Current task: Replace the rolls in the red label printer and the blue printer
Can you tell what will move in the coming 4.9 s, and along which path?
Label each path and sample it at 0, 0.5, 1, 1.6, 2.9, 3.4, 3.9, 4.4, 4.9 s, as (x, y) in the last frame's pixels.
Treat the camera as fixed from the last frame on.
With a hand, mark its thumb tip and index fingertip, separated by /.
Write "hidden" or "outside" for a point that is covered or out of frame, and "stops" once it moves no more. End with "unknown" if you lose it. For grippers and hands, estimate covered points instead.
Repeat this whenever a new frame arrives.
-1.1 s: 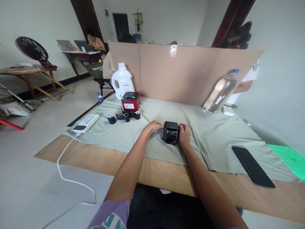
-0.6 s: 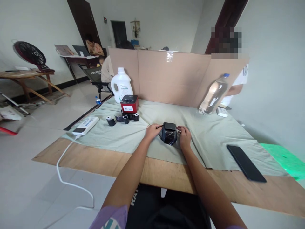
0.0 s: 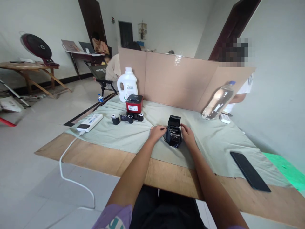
black ribbon roll cartridge: (174, 132) (173, 132) (175, 122) (167, 118) (166, 118) (167, 119) (166, 120) (164, 120) (163, 122)
left hand: (166, 129)/(168, 129) (166, 129)/(167, 128) (164, 120)/(165, 117) (167, 120)/(165, 112) (163, 116)/(162, 111) (163, 118)/(165, 115) (165, 120)/(166, 117) (167, 119)/(162, 110) (165, 122)/(160, 115)
right hand: (182, 127)/(179, 124) (175, 133)/(174, 129) (178, 122)/(178, 122) (170, 120)/(172, 121) (169, 118)/(166, 114) (168, 120)/(168, 109) (168, 120)/(167, 110) (169, 118)/(165, 119) (164, 125)/(161, 124)

